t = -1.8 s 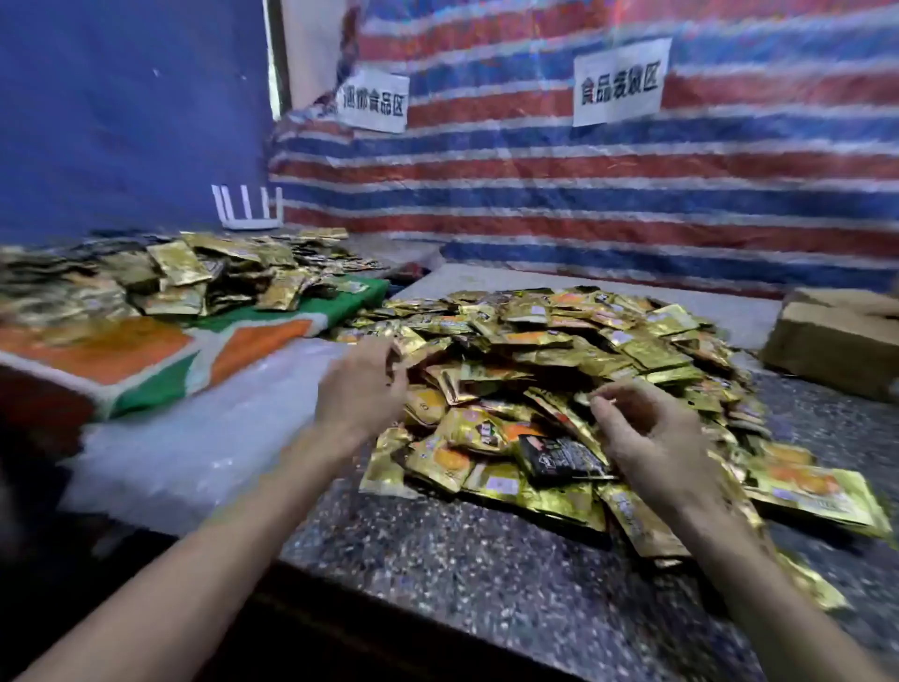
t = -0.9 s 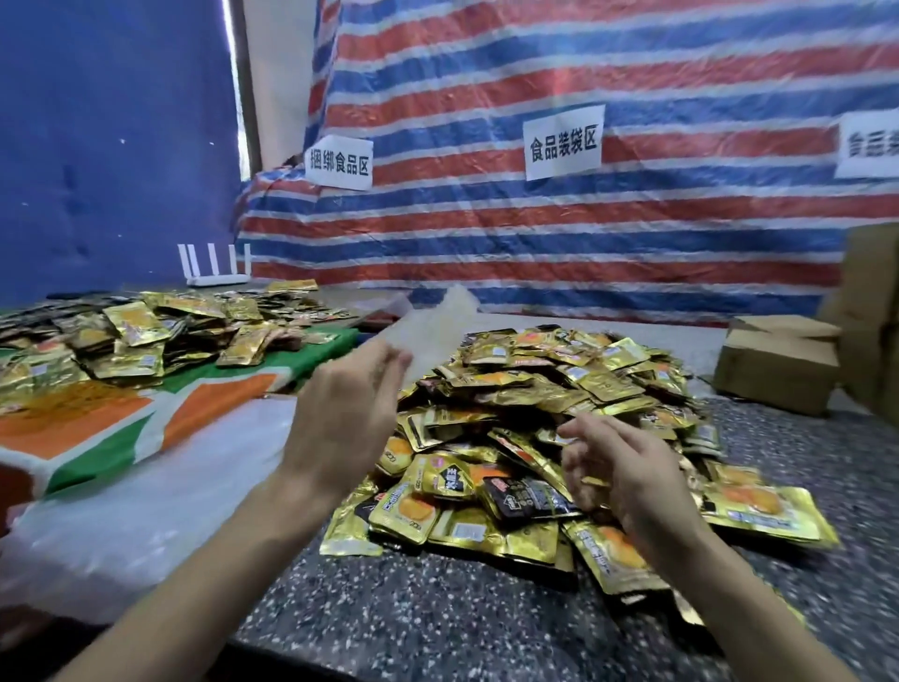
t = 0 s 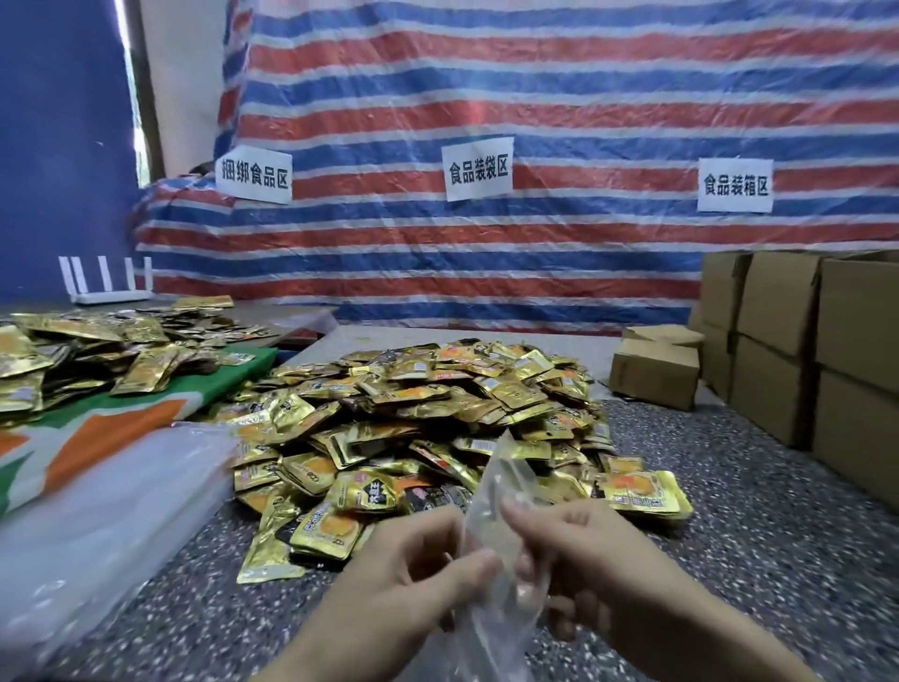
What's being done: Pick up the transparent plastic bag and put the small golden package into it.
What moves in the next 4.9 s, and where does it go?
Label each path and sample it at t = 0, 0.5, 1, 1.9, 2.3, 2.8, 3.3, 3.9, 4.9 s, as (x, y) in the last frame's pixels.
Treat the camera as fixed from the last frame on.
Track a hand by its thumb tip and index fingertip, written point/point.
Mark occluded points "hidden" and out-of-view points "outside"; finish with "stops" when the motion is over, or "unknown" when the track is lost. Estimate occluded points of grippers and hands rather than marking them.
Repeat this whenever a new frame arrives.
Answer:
transparent zip bag: (492, 577) (430, 520) (400, 480) (472, 490) (465, 491) (453, 502) (548, 520) (551, 516) (539, 493)
small golden snack packet: hidden hidden (524, 432) (506, 422) (479, 498) (436, 541) (560, 584) (563, 572) (549, 541)
small golden snack packet: (438, 499) (438, 499) (438, 499) (438, 499) (438, 499) (438, 499) (438, 499) (443, 491) (478, 337)
left hand: (507, 557)/(494, 580) (404, 429)/(433, 473) (370, 390)/(385, 447) (454, 390)/(472, 442) (451, 376)/(466, 425) (438, 391)/(470, 420) (375, 521)/(391, 488) (447, 491)/(431, 474) (505, 309)/(468, 322)
right hand: (485, 515)/(511, 584) (543, 423)/(549, 460) (525, 433)/(518, 413) (490, 382)/(500, 411) (521, 412)/(506, 365) (486, 471)/(482, 455) (571, 395)/(573, 412) (556, 388)/(560, 407) (531, 368)/(523, 370)

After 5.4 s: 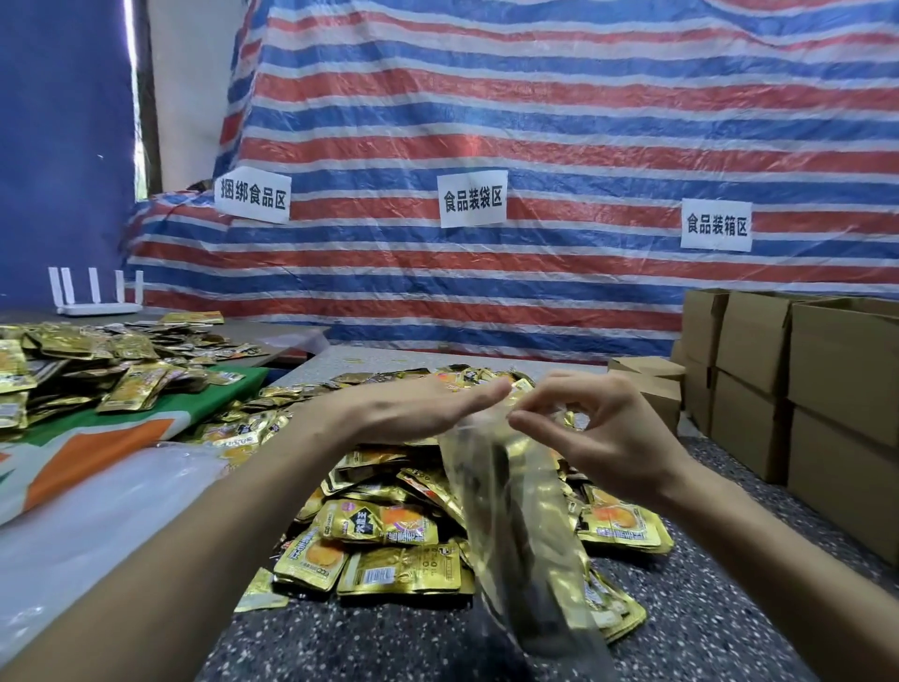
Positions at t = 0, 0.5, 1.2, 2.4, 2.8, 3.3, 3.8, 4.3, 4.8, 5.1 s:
transparent zip bag: (523, 541) (521, 533) (514, 534) (492, 542) (503, 544) (527, 543) (548, 543) (589, 546) (587, 550) (683, 476)
small golden snack packet: (541, 591) (521, 594) (507, 568) (511, 582) (522, 584) (526, 585) (531, 586) (542, 587) (554, 592) (684, 512)
small golden snack packet: (499, 534) (475, 574) (463, 582) (452, 580) (460, 582) (463, 582) (469, 579) (481, 580) (505, 597) (622, 535)
left hand: (520, 384)/(497, 444) (451, 458)/(442, 456) (425, 445)/(426, 438) (443, 430)/(442, 437) (448, 428)/(443, 439) (439, 423)/(436, 436) (440, 419)/(436, 430) (445, 431)/(444, 437) (569, 409)/(570, 418) (576, 362)/(570, 353)
right hand: (513, 421)/(510, 424) (557, 439)/(552, 445) (581, 447)/(582, 444) (439, 423)/(442, 429) (462, 426)/(473, 434) (536, 437)/(543, 445) (590, 454)/(593, 462) (616, 468)/(631, 483) (530, 605)/(565, 467) (677, 544)/(678, 452)

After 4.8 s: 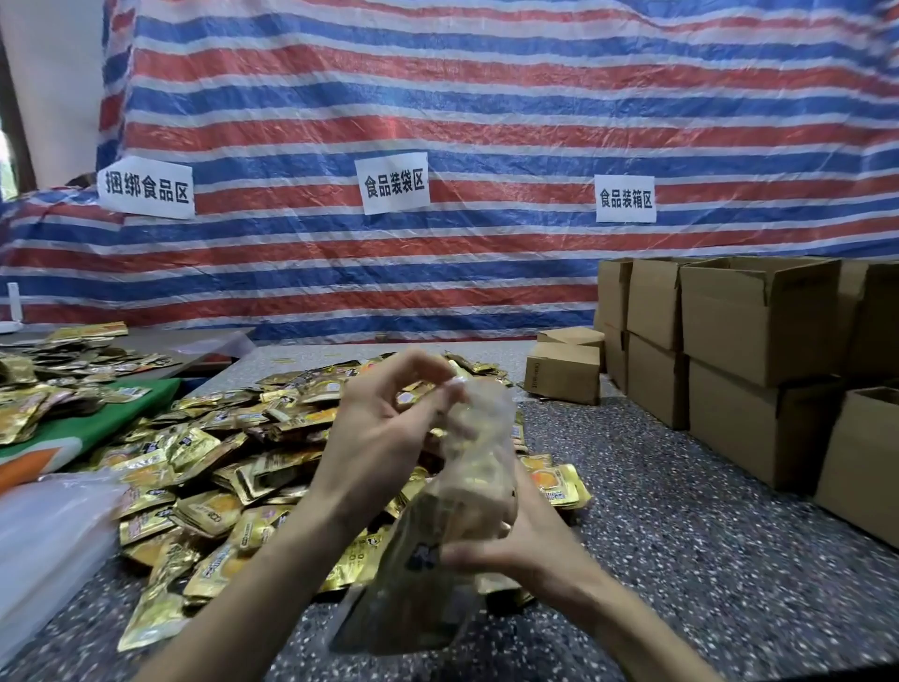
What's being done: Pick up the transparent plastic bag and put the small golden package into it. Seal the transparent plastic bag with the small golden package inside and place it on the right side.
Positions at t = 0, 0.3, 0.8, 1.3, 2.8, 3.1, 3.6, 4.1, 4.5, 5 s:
transparent zip bag: hidden (472, 474) (628, 468) (601, 481) stops
small golden snack packet: (457, 562) (578, 466) (666, 467) hidden (632, 477) stops
small golden snack packet: (407, 577) (522, 498) (613, 470) hidden (588, 482) stops
transparent zip bag: hidden hidden hidden hidden (381, 503) (407, 520) (381, 545) (357, 589) (363, 565) (427, 558)
small golden snack packet: (274, 527) (274, 527) (274, 527) (274, 527) (274, 527) (274, 527) (274, 527) (274, 527) (274, 527) (318, 522)
left hand: (459, 383)/(459, 391) (462, 336)/(457, 328) (384, 454)/(385, 456) (203, 494)/(207, 486) (354, 572)/(362, 569) (370, 593)/(374, 593) (368, 507)/(378, 538) (364, 488)/(378, 556) (345, 476)/(370, 501) (298, 541)/(322, 493)
right hand: (441, 578)/(476, 441) (574, 497)/(577, 412) (609, 502)/(622, 471) (546, 463)/(543, 438) (442, 451)/(439, 499) (446, 519)/(442, 537) (423, 489)/(433, 520) (431, 522)/(426, 495) (466, 527)/(478, 542) (522, 496)/(511, 504)

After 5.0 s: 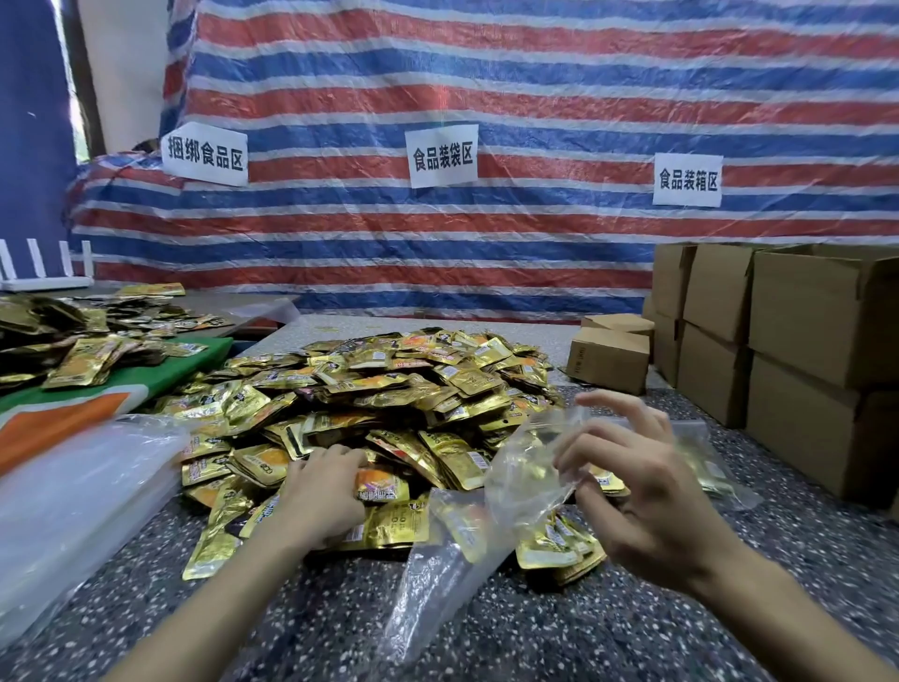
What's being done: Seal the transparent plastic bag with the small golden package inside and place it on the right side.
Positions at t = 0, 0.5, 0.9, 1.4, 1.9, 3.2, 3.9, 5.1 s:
transparent zip bag: (478, 527) (451, 537) (399, 540) (404, 526) (418, 504) (430, 519) (422, 538) (396, 508)
small golden snack packet: (365, 484) (351, 439) (447, 339) (423, 377) (465, 403) (469, 575) (441, 606) (401, 602)
small golden snack packet: (382, 526) (382, 526) (382, 526) (382, 526) (382, 526) (374, 519) (385, 340) (451, 467)
left hand: (344, 500)/(366, 457) (336, 454)/(338, 457) (455, 359)/(459, 339) (450, 393)/(443, 366) (412, 429)/(427, 376) (390, 545)/(390, 498) (367, 350)/(364, 302) (393, 393)/(389, 395)
right hand: (579, 477)/(566, 484) (550, 482)/(534, 490) (499, 481)/(479, 481) (494, 471)/(491, 468) (499, 447)/(506, 444) (504, 439)/(508, 433) (481, 445)/(488, 446) (483, 431)/(511, 426)

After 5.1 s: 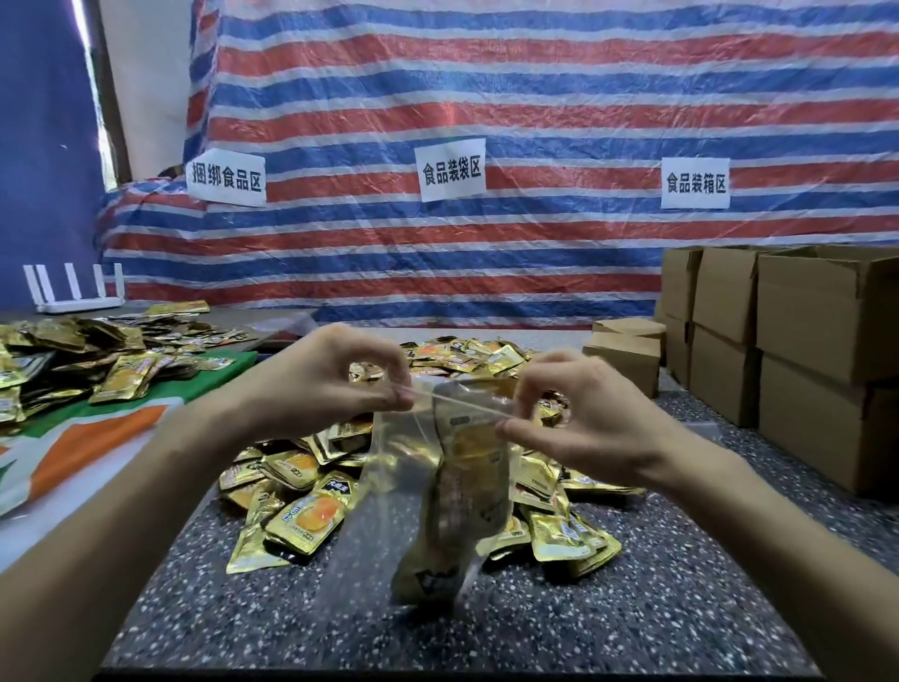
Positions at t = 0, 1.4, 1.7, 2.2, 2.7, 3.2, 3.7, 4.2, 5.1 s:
transparent zip bag: (421, 499) (436, 538) (462, 548) (441, 528) (447, 508) (457, 506) (462, 504) (448, 512) (488, 499)
small golden snack packet: (438, 548) (435, 568) (492, 604) (463, 575) (468, 552) (478, 547) (493, 541) (483, 543) (515, 542)
small golden snack packet: (471, 457) (449, 395) (453, 482) (401, 572) (404, 550) (416, 541) (432, 549) (424, 557) (443, 544)
left hand: (417, 397)/(412, 399) (431, 349)/(415, 353) (453, 407)/(445, 419) (415, 414)/(402, 421) (381, 397)/(394, 366) (386, 402)/(384, 406) (420, 396)/(418, 394) (415, 403)/(416, 400) (407, 393)/(414, 396)
right hand: (498, 430)/(522, 425) (478, 442)/(495, 431) (481, 419)/(501, 410) (526, 450)/(531, 436) (541, 394)/(517, 388) (542, 396)/(531, 368) (435, 403)/(437, 373) (408, 398)/(414, 402) (560, 413)/(563, 416)

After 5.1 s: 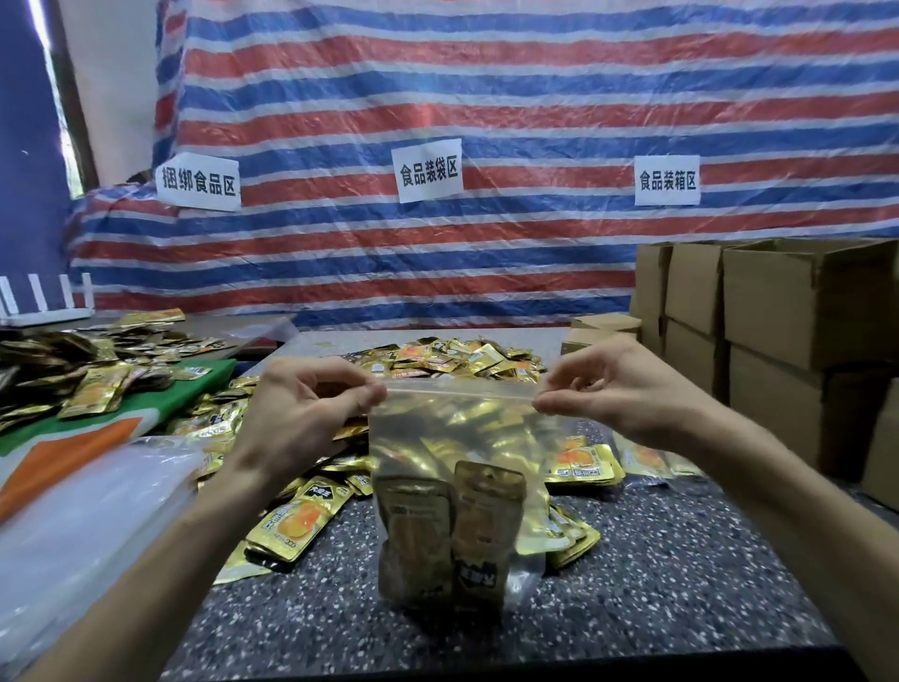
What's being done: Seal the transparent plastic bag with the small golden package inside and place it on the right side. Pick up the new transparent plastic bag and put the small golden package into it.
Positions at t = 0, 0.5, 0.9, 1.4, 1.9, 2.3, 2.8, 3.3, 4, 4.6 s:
transparent zip bag: (457, 495) (446, 479) (547, 514) (669, 390) (663, 448) (652, 464) stops
small golden snack packet: (486, 536) (447, 506) (554, 536) (680, 433) (709, 473) (675, 467) stops
small golden snack packet: (416, 541) (404, 522) (526, 533) (657, 431) (678, 467) (662, 488) stops
transparent zip bag: hidden hidden hidden hidden hidden hidden (45, 556) (64, 547) (155, 358) (426, 533)
left hand: (382, 394)/(388, 397) (443, 391)/(452, 400) (552, 379)/(560, 383) (564, 442)/(575, 440) (529, 461)/(539, 465) (483, 437)/(486, 418) (145, 519)/(120, 530) (80, 522)/(71, 533) (194, 400)/(190, 411) (461, 593)/(489, 568)
right hand: (533, 408)/(536, 411) (462, 556)/(478, 466) (517, 482)/(513, 415) (664, 382)/(663, 363) (604, 445)/(626, 450) (492, 423)/(501, 401) (493, 510)/(487, 500) (494, 514)/(492, 508) (488, 499)/(487, 491) (459, 529)/(452, 493)

